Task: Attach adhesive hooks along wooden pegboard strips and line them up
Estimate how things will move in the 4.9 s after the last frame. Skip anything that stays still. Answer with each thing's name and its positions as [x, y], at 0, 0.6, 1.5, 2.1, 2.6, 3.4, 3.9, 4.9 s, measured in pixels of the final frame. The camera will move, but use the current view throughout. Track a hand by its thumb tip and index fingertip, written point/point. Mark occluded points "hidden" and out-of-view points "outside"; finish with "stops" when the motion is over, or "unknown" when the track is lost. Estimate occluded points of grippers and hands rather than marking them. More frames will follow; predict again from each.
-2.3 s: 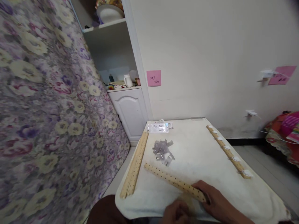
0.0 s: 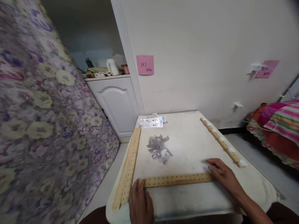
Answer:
wooden pegboard strip: [179, 180] [186, 182] stops
clear adhesive hook: [169, 153] [169, 153] [163, 184] [152, 192] [146, 184] [144, 184] stops
left hand: [146, 193]/[143, 181] [147, 196]/[148, 183] [150, 200]/[147, 189] [150, 199]/[147, 191] [142, 204]/[144, 199] [141, 202]/[143, 190] [140, 203]/[143, 191] [139, 205]/[143, 190]
right hand: [209, 167]/[205, 162] [176, 162]/[171, 154] [166, 177]/[163, 174] [154, 183]/[149, 181] [147, 176]/[143, 175] [146, 177]/[142, 176] [145, 178]/[142, 176] [144, 183]/[142, 176]

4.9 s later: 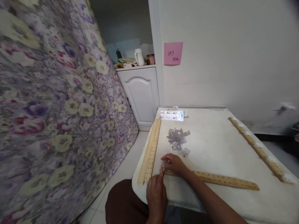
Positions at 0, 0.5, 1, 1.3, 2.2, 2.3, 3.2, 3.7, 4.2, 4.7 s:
clear adhesive hook: [185, 152] [185, 152] [185, 152] [186, 152] [187, 154] [188, 156] [176, 170] stops
left hand: [160, 184]/[164, 173] [161, 182]/[163, 173] [161, 182]/[164, 175] [161, 182]/[164, 175] [161, 183]/[164, 176] [161, 183]/[165, 177] [172, 189]/[175, 176] stops
right hand: [164, 167]/[162, 161] [168, 160]/[164, 159] [190, 150]/[190, 149] [189, 151]/[189, 149] [190, 152]/[189, 153] [190, 152]/[189, 154] [176, 164]/[175, 166] [176, 163]/[175, 166] [176, 163]/[175, 166] [176, 169]/[174, 164]

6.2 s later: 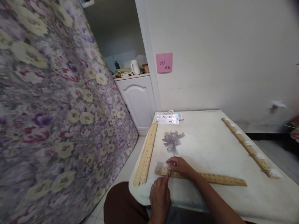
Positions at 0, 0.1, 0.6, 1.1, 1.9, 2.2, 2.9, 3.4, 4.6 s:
clear adhesive hook: hidden hidden hidden hidden hidden [177, 139] [186, 157] [187, 168] [183, 170]
left hand: [165, 187]/[169, 175] [166, 183]/[168, 174] [168, 176]/[169, 173] [168, 176]/[169, 173] [167, 178]/[167, 173] [167, 178]/[168, 174] [167, 179]/[168, 174] [170, 189]/[173, 185] [180, 193]/[184, 178]
right hand: [170, 169]/[167, 164] [170, 168]/[167, 163] [171, 168]/[168, 163] [170, 170]/[168, 164] [181, 148]/[180, 147] [178, 141]/[176, 136] [190, 152]/[186, 150] [188, 162]/[185, 162] [182, 165]/[180, 167]

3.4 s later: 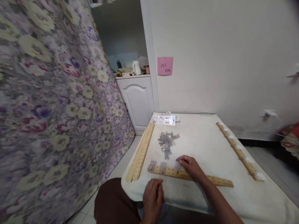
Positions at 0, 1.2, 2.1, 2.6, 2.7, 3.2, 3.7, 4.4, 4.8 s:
left hand: [161, 186]/[163, 183] [170, 191]/[175, 177] [170, 191]/[175, 176] [170, 191]/[175, 176] [170, 191]/[175, 176] [169, 192]/[175, 176] [169, 190]/[175, 175] [173, 177]/[174, 172] [173, 176]/[174, 173]
right hand: [179, 161]/[177, 162] [174, 165]/[172, 167] [174, 164]/[173, 166] [174, 165]/[173, 167] [175, 165]/[173, 167] [175, 169]/[172, 165] stops

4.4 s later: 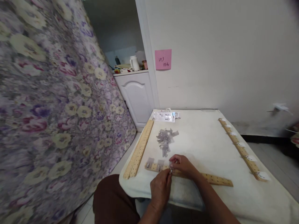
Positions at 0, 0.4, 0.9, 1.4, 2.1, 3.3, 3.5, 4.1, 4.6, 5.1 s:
wooden pegboard strip: [188, 175] [188, 175] [188, 175] [188, 174] [181, 175] stops
clear adhesive hook: hidden hidden hidden hidden hidden [172, 155] [177, 159] [184, 171] [183, 176] [189, 186]
left hand: [169, 175]/[170, 170] [170, 175]/[171, 171] [169, 175]/[171, 172] [171, 180]/[170, 184] [170, 181]/[170, 186] [170, 186]/[171, 189] [177, 188]/[180, 192] [181, 177]/[180, 186] [181, 179]/[183, 187] [185, 175]/[183, 185]
right hand: [171, 166]/[170, 162] [172, 169]/[170, 162] [172, 164]/[171, 160] [187, 180]/[185, 173] [181, 178]/[179, 172] [176, 157]/[176, 159] [183, 162]/[181, 164] [194, 172]/[191, 171] [187, 176]/[185, 176] [188, 183]/[190, 184]

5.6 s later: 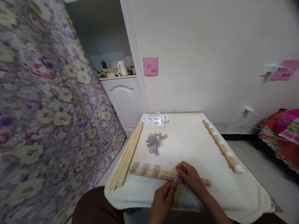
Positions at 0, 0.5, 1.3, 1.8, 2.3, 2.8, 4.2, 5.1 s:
clear adhesive hook: [176, 179] [170, 172] stops
left hand: [174, 189]/[176, 195] [166, 189]/[169, 190] [165, 184]/[167, 181] [164, 181]/[167, 182] [165, 181]/[168, 183] [164, 182]/[167, 183] [164, 185]/[166, 186] [164, 190]/[167, 191]
right hand: [177, 170]/[177, 171] [173, 167]/[172, 168] [173, 168]/[172, 170] [172, 168]/[172, 170] [172, 169]/[172, 170] [170, 173]/[172, 170] [171, 169]/[170, 168] [160, 157]/[159, 157]

